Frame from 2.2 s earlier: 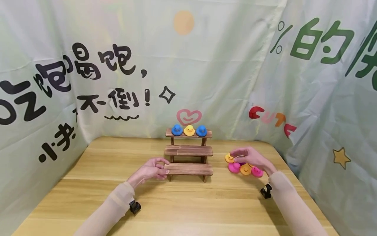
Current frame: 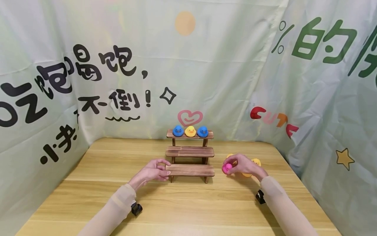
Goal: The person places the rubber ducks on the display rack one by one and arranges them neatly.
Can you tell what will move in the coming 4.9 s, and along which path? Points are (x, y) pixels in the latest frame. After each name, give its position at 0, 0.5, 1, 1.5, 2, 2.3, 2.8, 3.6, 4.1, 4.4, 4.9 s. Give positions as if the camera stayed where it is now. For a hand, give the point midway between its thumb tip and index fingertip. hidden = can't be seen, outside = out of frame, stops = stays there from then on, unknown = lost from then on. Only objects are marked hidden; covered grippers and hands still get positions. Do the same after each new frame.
pink rubber duck: (227, 168) (225, 162) (220, 158) (217, 153) (203, 152) (197, 152) (192, 150) (182, 149) (180, 149) stops
right hand: (229, 170) (226, 165) (222, 160) (218, 152) (206, 151) (198, 152) (194, 150) (183, 149) (180, 149) stops

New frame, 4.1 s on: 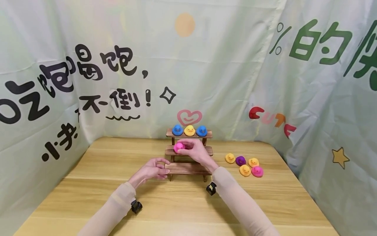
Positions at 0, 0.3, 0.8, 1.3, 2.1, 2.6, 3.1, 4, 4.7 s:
right hand: (180, 148) (177, 147) (177, 147) (178, 147) (185, 145) (193, 146) (202, 148) (224, 153) (237, 161)

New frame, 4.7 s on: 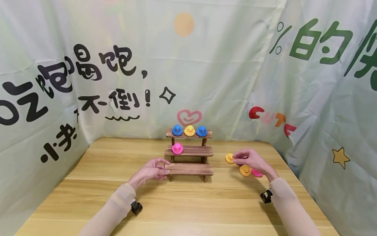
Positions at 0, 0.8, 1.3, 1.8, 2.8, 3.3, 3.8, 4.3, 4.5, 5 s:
yellow rubber duck: (245, 170) (245, 170) (245, 171) (244, 170) (243, 169) (241, 164) (234, 160) (226, 158) (224, 156) (215, 155)
right hand: (238, 161) (250, 165) (249, 168) (248, 171) (246, 170) (244, 164) (236, 162) (228, 157) (226, 156) (218, 153)

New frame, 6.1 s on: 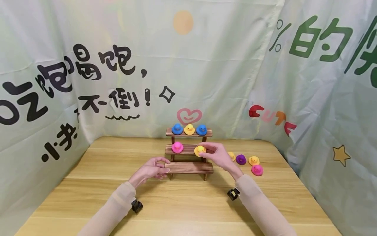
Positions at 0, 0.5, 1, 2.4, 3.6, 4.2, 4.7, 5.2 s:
yellow rubber duck: (200, 151) (193, 149) (190, 148) stops
right hand: (202, 150) (195, 147) (192, 146) (199, 143) (217, 148) (229, 153) (240, 155) (252, 157)

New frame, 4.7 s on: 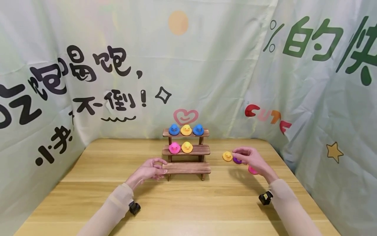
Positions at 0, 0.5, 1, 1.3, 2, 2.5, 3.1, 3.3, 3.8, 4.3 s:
pink rubber duck: (253, 170) (253, 170) (253, 170) (254, 169) (253, 169) (251, 169) (245, 165) (241, 163) (229, 158) (220, 154)
right hand: (237, 154) (248, 156) (253, 162) (254, 166) (254, 168) (253, 167) (248, 164) (245, 161) (232, 157) (225, 151)

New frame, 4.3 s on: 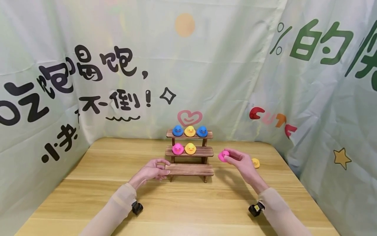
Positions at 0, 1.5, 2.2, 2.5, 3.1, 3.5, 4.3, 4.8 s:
pink rubber duck: (224, 156) (203, 149) stops
right hand: (228, 153) (205, 148) (205, 148) (206, 147) (218, 146) (225, 148) (232, 152) (234, 155)

